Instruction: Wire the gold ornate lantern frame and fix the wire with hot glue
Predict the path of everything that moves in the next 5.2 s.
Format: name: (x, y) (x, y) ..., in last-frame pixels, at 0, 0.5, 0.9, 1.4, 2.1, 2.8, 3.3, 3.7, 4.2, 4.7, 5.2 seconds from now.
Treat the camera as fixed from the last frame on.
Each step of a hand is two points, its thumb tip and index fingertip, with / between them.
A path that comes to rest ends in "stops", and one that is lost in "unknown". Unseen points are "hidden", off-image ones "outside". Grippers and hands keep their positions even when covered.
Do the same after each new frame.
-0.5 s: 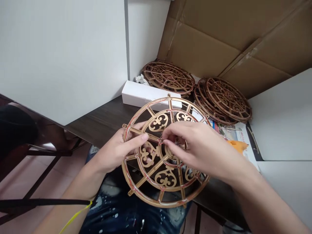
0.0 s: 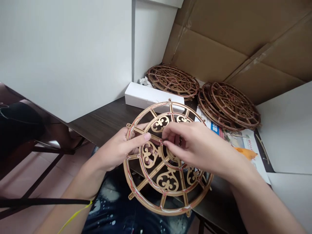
gold ornate round lantern frame with red and white wire: (171, 150) (177, 155) (177, 154) (175, 155) (175, 155) (175, 155) (175, 157) (177, 149) stops
left hand: (154, 140)/(160, 124) (157, 140)/(162, 128) (155, 141)/(161, 130) (152, 139)/(159, 125) (153, 140)/(164, 135) (157, 137)/(166, 133) (155, 135)/(164, 132) (153, 131)/(162, 124) (157, 136)/(161, 123) (158, 133)/(163, 124) (156, 134)/(164, 129)
right hand: (169, 142)/(166, 143) (173, 146)/(169, 145) (174, 146)/(170, 149) (174, 146)/(171, 149) (171, 148)/(171, 150) (171, 147)/(172, 150) (171, 147)/(172, 150) (173, 156)/(170, 147) (170, 154)/(167, 147) stops

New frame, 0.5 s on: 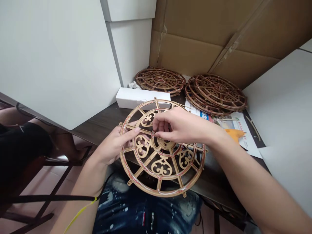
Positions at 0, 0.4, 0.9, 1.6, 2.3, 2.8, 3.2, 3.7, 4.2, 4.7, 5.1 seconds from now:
right hand: (161, 134)/(157, 133) (162, 134)/(158, 136) (161, 134)/(159, 137) (160, 136)/(160, 137) (160, 136)/(161, 137) (160, 136)/(161, 138) (161, 142)/(159, 136) (159, 141)/(157, 136) (160, 142)/(156, 137) (159, 142)/(156, 136) (160, 146)/(156, 137)

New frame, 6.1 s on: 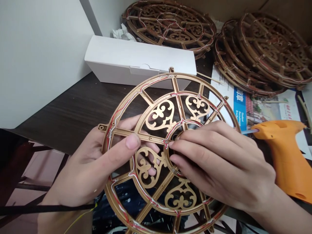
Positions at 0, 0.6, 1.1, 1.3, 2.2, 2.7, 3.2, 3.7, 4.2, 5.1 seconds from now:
left hand: (144, 133)/(158, 117) (148, 135)/(163, 119) (142, 140)/(156, 119) (142, 139)/(156, 119) (136, 136)/(156, 118) (140, 137)/(162, 115) (142, 139)/(162, 116) (138, 138)/(156, 120) (130, 135)/(152, 115) (137, 133)/(158, 116)
right hand: (176, 157)/(173, 148) (175, 158)/(171, 148) (179, 158)/(176, 147) (179, 159)/(176, 147) (188, 151)/(182, 146) (188, 141)/(187, 134) (182, 138)/(180, 131) (181, 136)/(179, 131) (201, 154)/(193, 150) (198, 158)/(191, 149)

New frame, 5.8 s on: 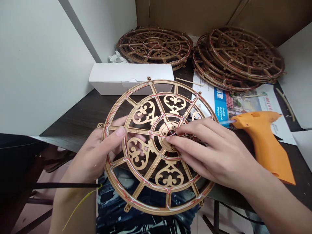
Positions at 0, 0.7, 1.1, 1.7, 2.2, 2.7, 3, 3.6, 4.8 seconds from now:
gold ornate round lantern frame with red and white wire: (168, 137) (168, 137) (165, 138) (163, 138) (163, 138) (163, 139) (164, 139) (162, 139) (167, 136)
left hand: (126, 127)/(141, 116) (126, 127)/(139, 114) (126, 128)/(144, 113) (124, 132)/(144, 118) (125, 135)/(143, 117) (125, 132)/(143, 117) (122, 132)/(141, 123) (126, 132)/(133, 146) (138, 141)/(143, 120)
right hand: (180, 147)/(171, 140) (179, 146)/(170, 139) (164, 161)/(157, 135) (159, 157)/(155, 138) (161, 152)/(156, 139) (163, 148)/(156, 138) (163, 150)/(156, 138) (165, 147)/(156, 137) (168, 149)/(160, 137)

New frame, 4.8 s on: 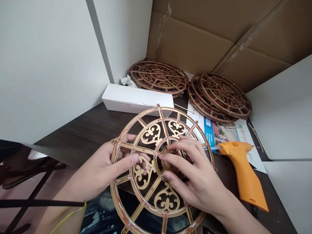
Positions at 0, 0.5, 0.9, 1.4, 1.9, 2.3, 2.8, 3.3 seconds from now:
gold ornate round lantern frame with red and white wire: (169, 158) (173, 160) (175, 159) (171, 158) stops
left hand: (143, 161)/(148, 140) (140, 156)/(145, 142) (141, 156)/(141, 138) (139, 156)/(141, 139) (141, 159)/(142, 141) (145, 154)/(145, 144) (141, 154)/(136, 134) (144, 154)/(141, 139)
right hand: (168, 170)/(162, 158) (180, 166)/(179, 149) (193, 161)/(190, 159) (180, 165)/(176, 161) (175, 171)/(172, 163) (175, 176)/(176, 162) (174, 174)/(173, 163) (177, 170)/(175, 158)

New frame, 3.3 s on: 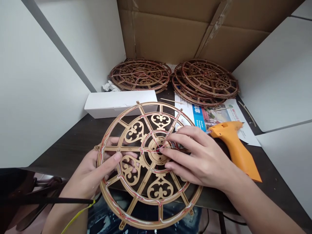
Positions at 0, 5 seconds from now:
gold ornate round lantern frame with red and white wire: (158, 151) (160, 144)
left hand: (129, 153)/(128, 140) (118, 159)/(125, 142)

